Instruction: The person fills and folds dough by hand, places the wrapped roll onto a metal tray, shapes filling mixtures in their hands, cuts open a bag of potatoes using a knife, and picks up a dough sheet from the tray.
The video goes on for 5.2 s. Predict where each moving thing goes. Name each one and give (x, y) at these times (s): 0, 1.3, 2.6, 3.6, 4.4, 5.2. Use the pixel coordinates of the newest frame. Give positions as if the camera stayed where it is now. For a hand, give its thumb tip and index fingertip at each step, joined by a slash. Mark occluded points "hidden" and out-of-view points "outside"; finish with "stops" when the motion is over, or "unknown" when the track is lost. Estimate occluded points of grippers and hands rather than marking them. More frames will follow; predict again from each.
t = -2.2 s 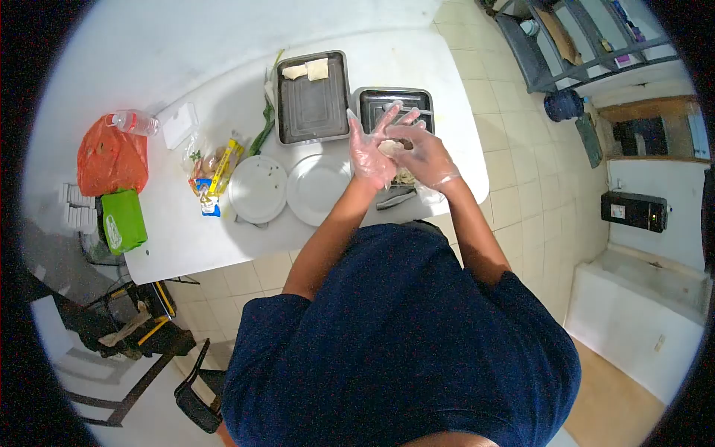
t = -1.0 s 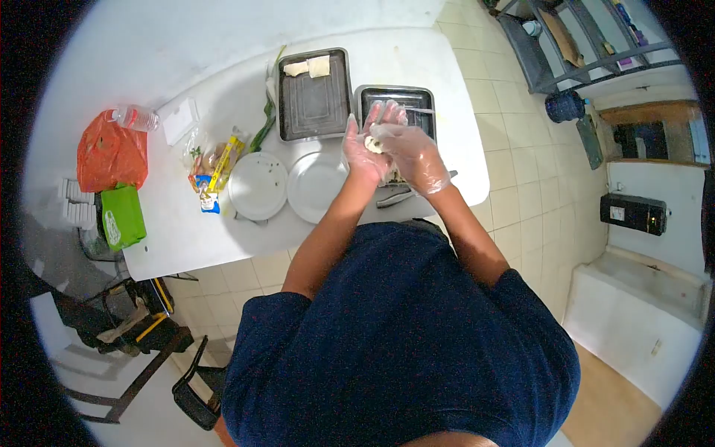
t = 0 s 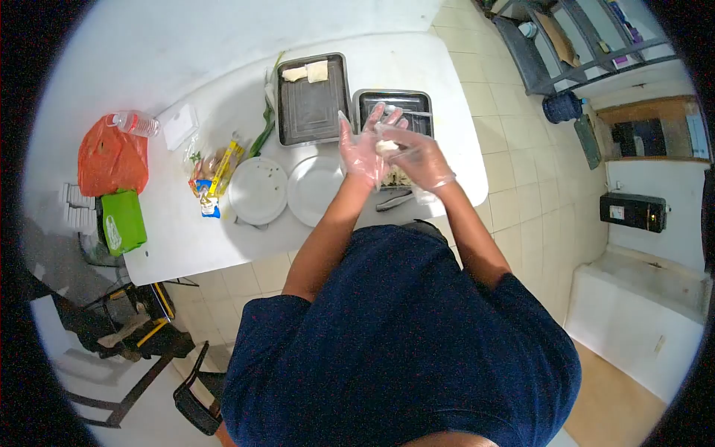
left hand: (338, 119)/(385, 107) (342, 118)/(386, 105) (346, 118)/(397, 107) (356, 114)/(394, 105) (338, 119)/(385, 102) (347, 112)/(395, 104)

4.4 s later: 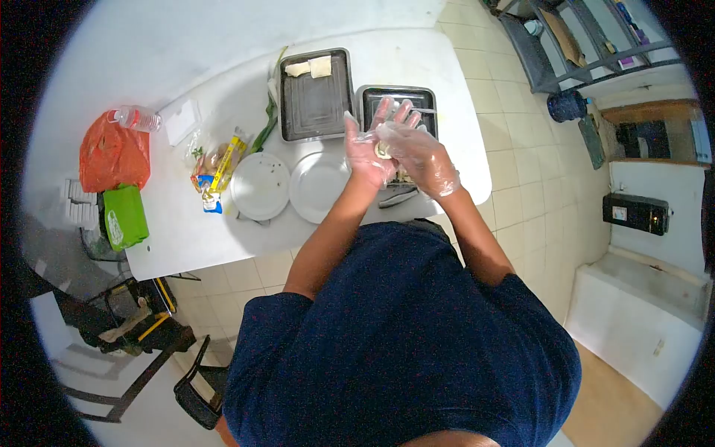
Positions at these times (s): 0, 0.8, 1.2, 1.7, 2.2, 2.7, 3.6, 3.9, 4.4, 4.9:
small ball of pale filling mixture: (382, 149) (390, 146) (398, 141) (384, 145) (382, 145) (381, 145) (373, 143) (378, 145) (404, 132) (380, 149)
left hand: (341, 116)/(389, 99) (350, 109)/(399, 102) (354, 111)/(398, 103) (351, 112)/(393, 99) (346, 115)/(389, 101) (350, 115)/(391, 104) (333, 114)/(375, 97) (331, 116)/(385, 97) (329, 116)/(386, 96) (335, 119)/(394, 99)
right hand: (395, 155)/(386, 135) (390, 152)/(386, 131) (401, 148)/(396, 125) (395, 153)/(385, 135) (406, 150)/(397, 130) (394, 152)/(385, 138) (423, 136)/(425, 123) (394, 149)/(387, 133) (410, 132)/(405, 120) (394, 155)/(385, 136)

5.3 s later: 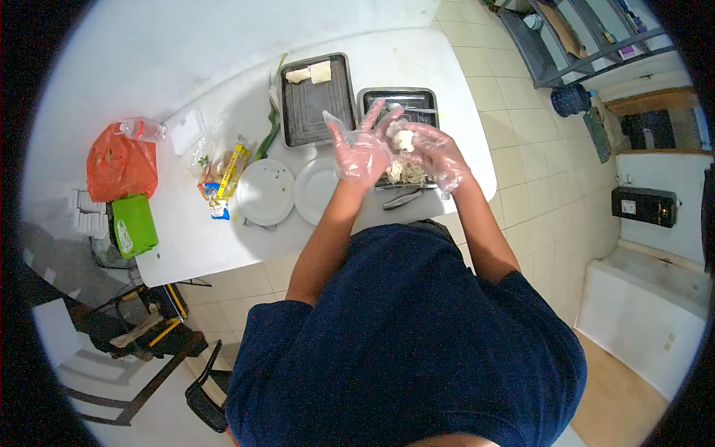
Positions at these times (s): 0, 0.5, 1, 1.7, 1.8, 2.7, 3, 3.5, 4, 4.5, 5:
small ball of pale filling mixture: (404, 140) (407, 157) hidden hidden hidden hidden hidden hidden hidden hidden hidden
left hand: (325, 122)/(385, 104) (318, 138)/(360, 128) (307, 174)/(346, 159) (298, 207)/(331, 183) (297, 205)/(329, 182) (272, 175)/(318, 141) (352, 143)/(363, 133) (407, 160)/(408, 158) (406, 156)/(407, 154) (412, 164)/(409, 156) (414, 167)/(414, 161)
right hand: (412, 140)/(405, 128) (413, 171)/(405, 159) (402, 144)/(401, 141) (405, 168)/(406, 164) (408, 172)/(408, 169) (422, 121)/(389, 126) (466, 121)/(411, 102) (480, 128)/(436, 97) (477, 120)/(433, 90) (475, 108)/(436, 83) (462, 114)/(437, 99)

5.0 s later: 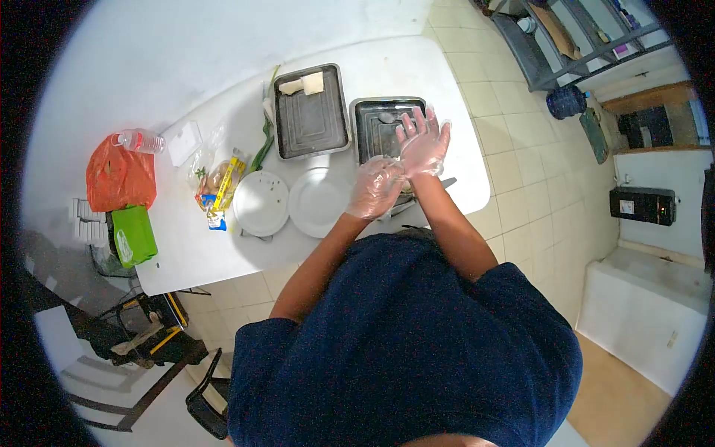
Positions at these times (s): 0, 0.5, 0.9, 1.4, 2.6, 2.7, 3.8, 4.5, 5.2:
clear plastic bag of potatoes: (217, 178) (217, 178) (217, 178) (220, 173) (220, 179) (217, 181) (187, 193) (305, 186) (340, 178)
steel kitchen knife: (412, 202) (412, 202) (412, 202) (412, 202) (412, 202) (412, 202) (416, 199) (438, 201) (456, 162)
left hand: (403, 179)/(402, 172) (406, 190)/(409, 183) (320, 177)/(318, 168) (213, 177)/(207, 168) (221, 166)/(219, 165) (214, 171)/(211, 169) (156, 187)/(155, 184) (285, 177)/(281, 172) (332, 174)/(327, 165)
right hand: (450, 124)/(426, 108) (447, 120)/(406, 102) (431, 125)/(403, 123) (408, 151)/(406, 146) (412, 146)/(413, 143) (414, 149)/(415, 146) (402, 212)/(399, 210) (434, 218)/(434, 202) (471, 178)/(480, 172)

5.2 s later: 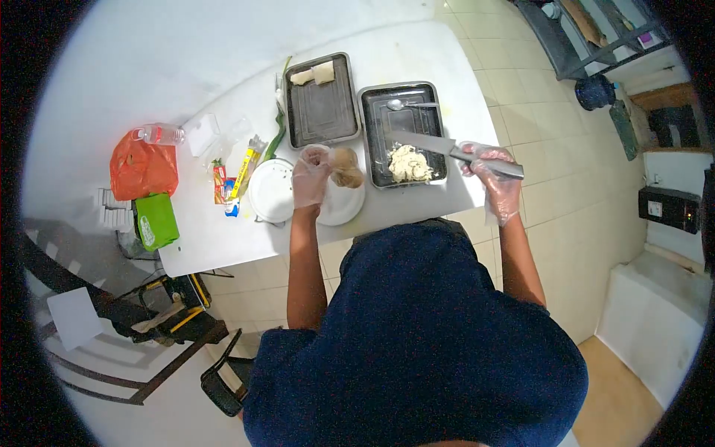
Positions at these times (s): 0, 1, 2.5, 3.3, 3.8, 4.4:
clear plastic bag of potatoes: (343, 167) (336, 142) (331, 164) (334, 163) (357, 162) (357, 170)
steel kitchen knife: (456, 150) (421, 161) (466, 160) (457, 164) (454, 155) (454, 155)
left hand: (330, 163)/(326, 154) (316, 139)/(307, 129) (308, 150)/(302, 144) (315, 153)/(309, 146) (341, 144)/(335, 136) (347, 146)/(342, 140)
right hand: (472, 168)/(482, 160) (451, 191)/(452, 177) (463, 193)/(457, 183) (462, 184)/(453, 172) (359, 163)/(351, 144) (358, 168)/(348, 148)

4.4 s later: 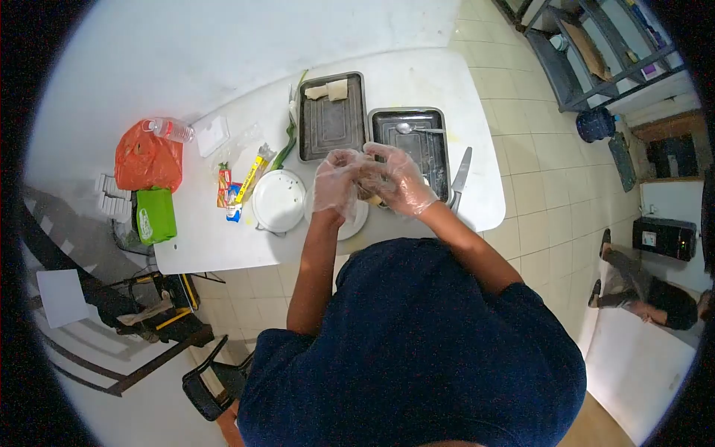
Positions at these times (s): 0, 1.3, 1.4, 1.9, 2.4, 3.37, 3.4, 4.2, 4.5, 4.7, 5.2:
clear plastic bag of potatoes: (368, 188) (383, 191) (385, 190) (382, 194) (378, 193) (365, 183) (364, 183) (363, 184) (361, 187) (356, 191) (326, 202)
left hand: (361, 164)/(355, 157) (377, 180)/(378, 169) (378, 181)/(379, 170) (372, 181)/(369, 176) (367, 184)/(362, 182) (352, 191)/(343, 184) (353, 193)/(343, 185) (349, 192)/(344, 187) (347, 192)/(343, 186) (344, 197)/(338, 191) (315, 208)/(304, 201)
right hand: (369, 186)/(362, 166) (375, 173)/(368, 172) (377, 173)/(374, 174) (373, 175)/(388, 175) (377, 177)/(398, 173) (364, 178)/(365, 166) (365, 179)/(363, 167) (370, 184)/(373, 174) (355, 190)/(364, 177) (354, 195)/(364, 184) (325, 205)/(340, 191)

